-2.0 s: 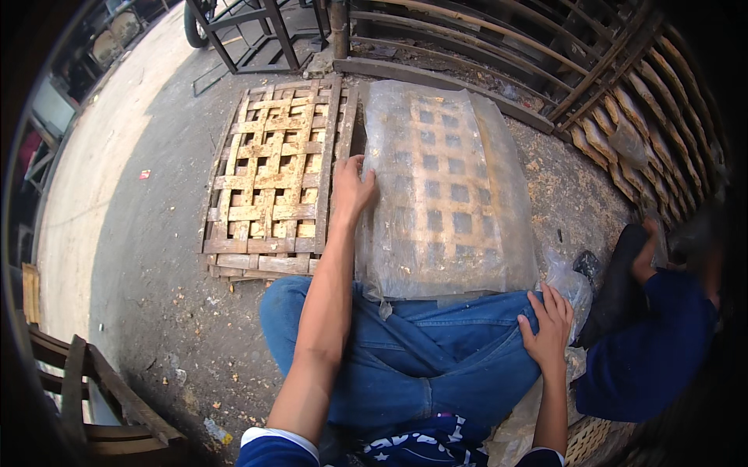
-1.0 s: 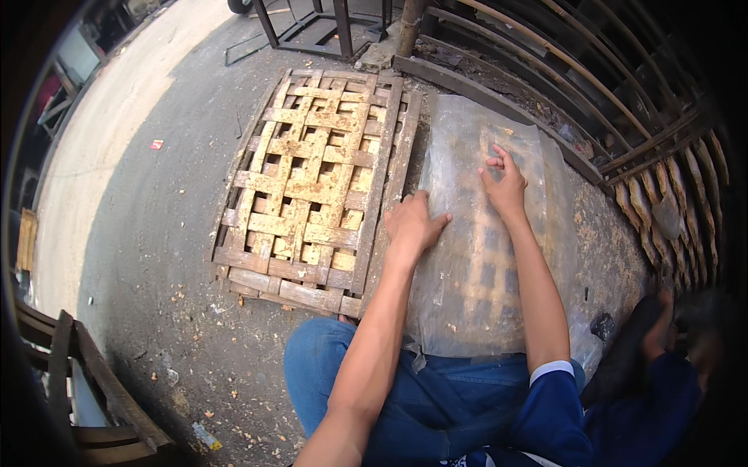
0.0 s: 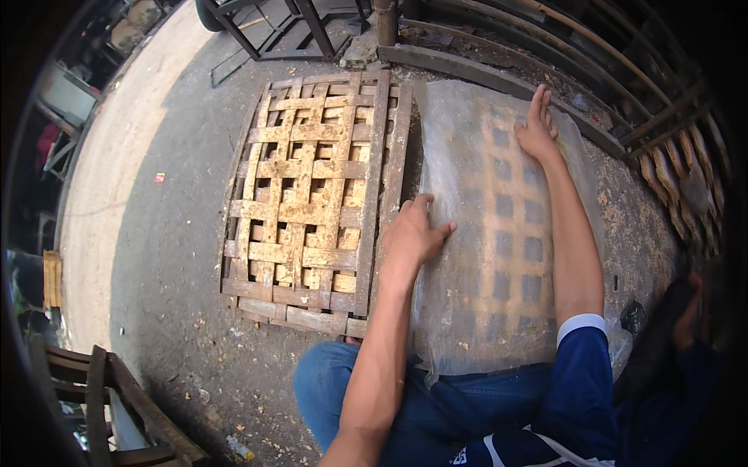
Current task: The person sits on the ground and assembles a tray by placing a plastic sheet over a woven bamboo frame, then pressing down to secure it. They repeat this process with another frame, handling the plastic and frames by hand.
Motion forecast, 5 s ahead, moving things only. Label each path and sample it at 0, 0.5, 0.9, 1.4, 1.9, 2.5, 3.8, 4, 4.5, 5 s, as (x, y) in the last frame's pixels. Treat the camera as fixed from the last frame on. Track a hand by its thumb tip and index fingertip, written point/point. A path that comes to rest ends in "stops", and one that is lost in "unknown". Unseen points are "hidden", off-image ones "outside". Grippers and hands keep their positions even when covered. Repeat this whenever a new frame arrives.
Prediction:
translucent plastic sheet: (503, 222) (507, 232) (507, 232) (507, 232) (507, 232) (507, 232) (515, 248) (514, 246) (508, 245) (514, 242)
left hand: (449, 227)/(423, 199) (442, 215)/(416, 193) (436, 219)/(415, 196) (441, 199)/(425, 179) (435, 209)/(421, 187) (435, 202)/(427, 180) (429, 222)/(422, 216) (416, 218)/(406, 204) (450, 210)/(436, 185) (440, 208)/(420, 177)
right hand: (513, 123)/(534, 87) (502, 337)/(503, 306) (481, 343)/(517, 298) (505, 347)/(543, 300) outside unknown

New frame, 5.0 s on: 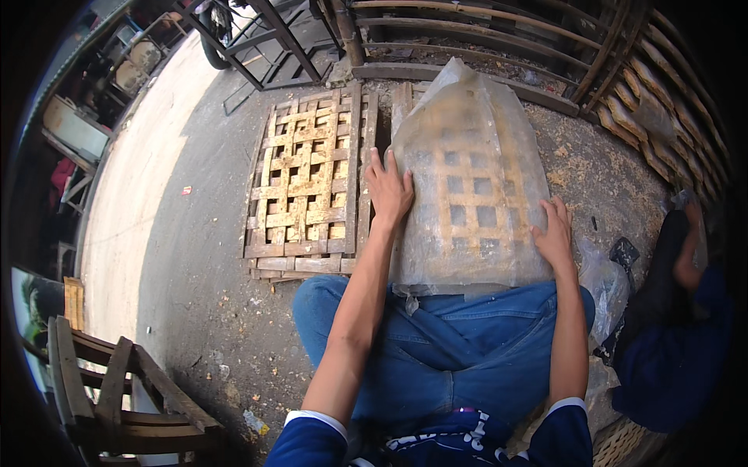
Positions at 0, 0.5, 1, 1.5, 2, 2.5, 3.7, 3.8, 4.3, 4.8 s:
translucent plastic sheet: (470, 187) (467, 187) (460, 173) (473, 176) (466, 180) stops
left hand: (407, 172)/(388, 151) (421, 177)/(403, 161) (423, 176)/(404, 163) (416, 175)/(404, 151) (418, 177)/(406, 155) (408, 166)/(395, 142) (424, 174)/(413, 155) (423, 178)/(413, 159) (427, 173)/(416, 149) (430, 183)/(418, 162)
right hand: (535, 227)/(543, 199) (438, 125)/(442, 98) (423, 118)/(423, 95) (571, 199)/(576, 186) (552, 255)/(558, 245) (538, 248)/(554, 224) (537, 231)/(551, 213) (536, 230)/(549, 213) (538, 229)/(551, 212) (547, 309)/(552, 285)

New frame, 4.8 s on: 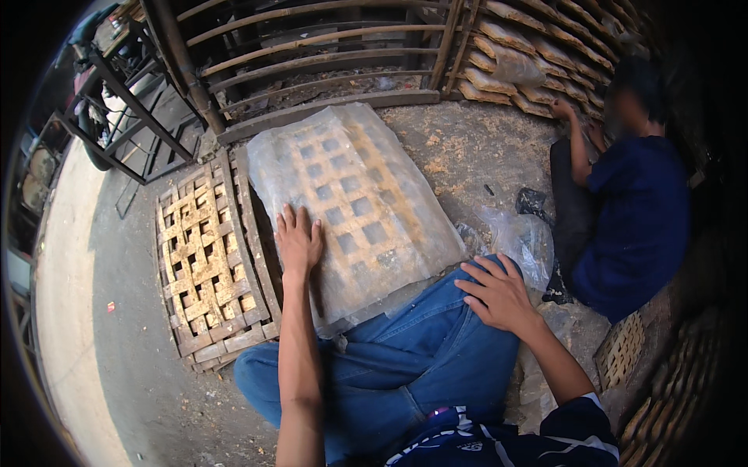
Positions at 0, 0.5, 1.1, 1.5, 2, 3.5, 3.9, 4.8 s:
woven bamboo frame: (207, 255) (207, 255) (207, 255) (207, 255) (207, 255) (151, 263) (130, 283) (93, 228)
left hand: (316, 223)/(299, 208) (307, 219)/(289, 202) (298, 374)/(290, 346) (223, 387)/(210, 371) (187, 333)/(167, 324) (135, 342)/(124, 333) (86, 340)/(79, 335) (72, 390)/(70, 372)
right hand: (472, 289)/(466, 266) (497, 312)/(490, 290) (479, 329)/(471, 305) (520, 290)/(521, 260) (504, 318)/(500, 290) (502, 316)/(498, 295) (502, 315)/(497, 294) (501, 317)/(495, 300)

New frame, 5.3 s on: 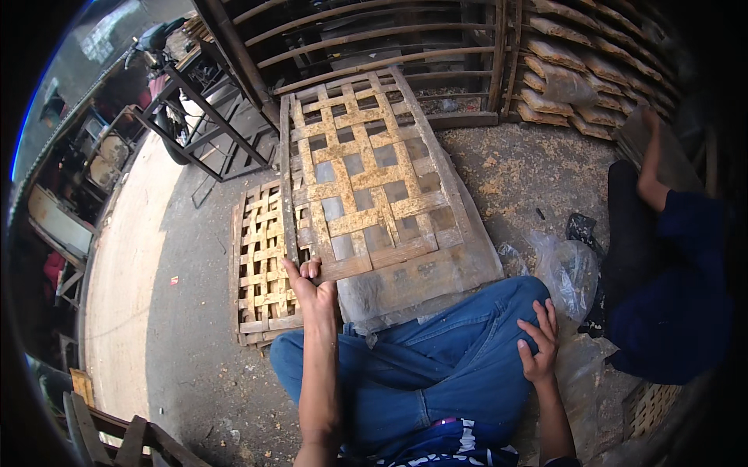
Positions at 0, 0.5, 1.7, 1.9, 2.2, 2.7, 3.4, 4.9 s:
woven bamboo frame: (368, 173) (396, 204) (387, 212) (392, 216) (394, 215) (398, 218) stops
left hand: (275, 262)/(295, 274) (324, 277)/(341, 285) (343, 274)/(342, 284) (353, 286)/(346, 292) (358, 290)/(348, 294) (359, 288)/(346, 292) (362, 261)/(340, 235) (361, 260)/(347, 241)
right hand: (522, 341)/(521, 325) (524, 342)/(523, 325) (525, 339)/(527, 320) (525, 338)/(527, 320) (525, 339)/(528, 320) (521, 334)/(529, 304) (520, 308)/(533, 275) (426, 272)/(427, 241)

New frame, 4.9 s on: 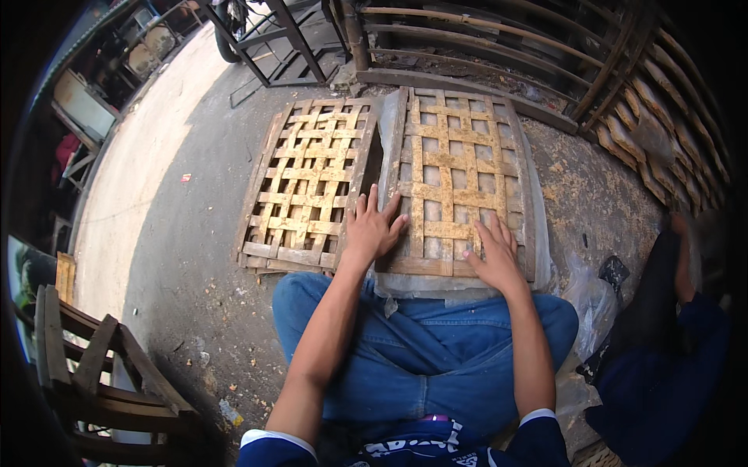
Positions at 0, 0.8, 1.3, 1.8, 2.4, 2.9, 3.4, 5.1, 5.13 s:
left hand: (403, 216)/(395, 190) (403, 204)/(391, 181) (389, 169)/(373, 155) (391, 183)/(388, 168) (384, 263)/(377, 237) (388, 215)/(383, 193) (364, 196)/(354, 202) (391, 204)/(397, 202) (392, 204)/(399, 201)
right hand: (467, 254)/(478, 221) (468, 255)/(478, 221) (465, 257)/(476, 223) (461, 254)/(474, 220) (461, 251)/(473, 218) (458, 253)/(472, 219) (462, 253)/(472, 219) (468, 238)/(464, 228) (467, 239)/(463, 227)

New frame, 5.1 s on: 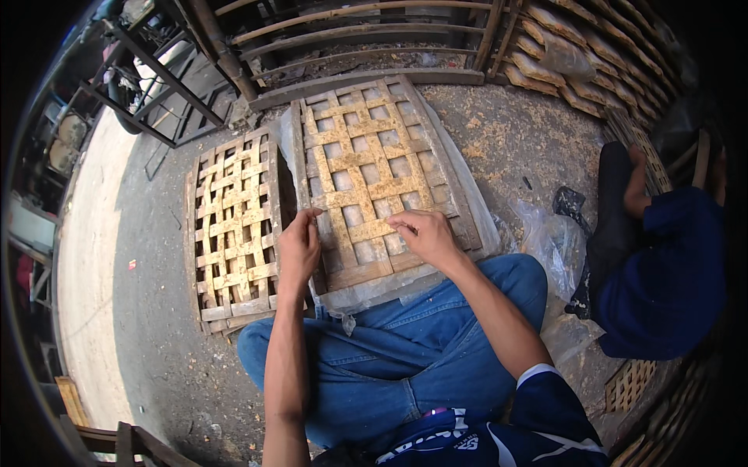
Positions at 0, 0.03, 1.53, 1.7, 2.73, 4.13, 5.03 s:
left hand: (313, 222)/(319, 217) (314, 221)/(319, 215) (328, 228)/(313, 200) (327, 228)/(313, 199) (324, 230)/(307, 205) (331, 241)/(304, 210) (328, 236)/(303, 207)
right hand: (400, 225)/(393, 217) (400, 227)/(391, 217) (430, 208)/(445, 182) (428, 218)/(440, 191) (466, 202)/(487, 186) (446, 121)/(452, 123) (395, 217)/(393, 182)

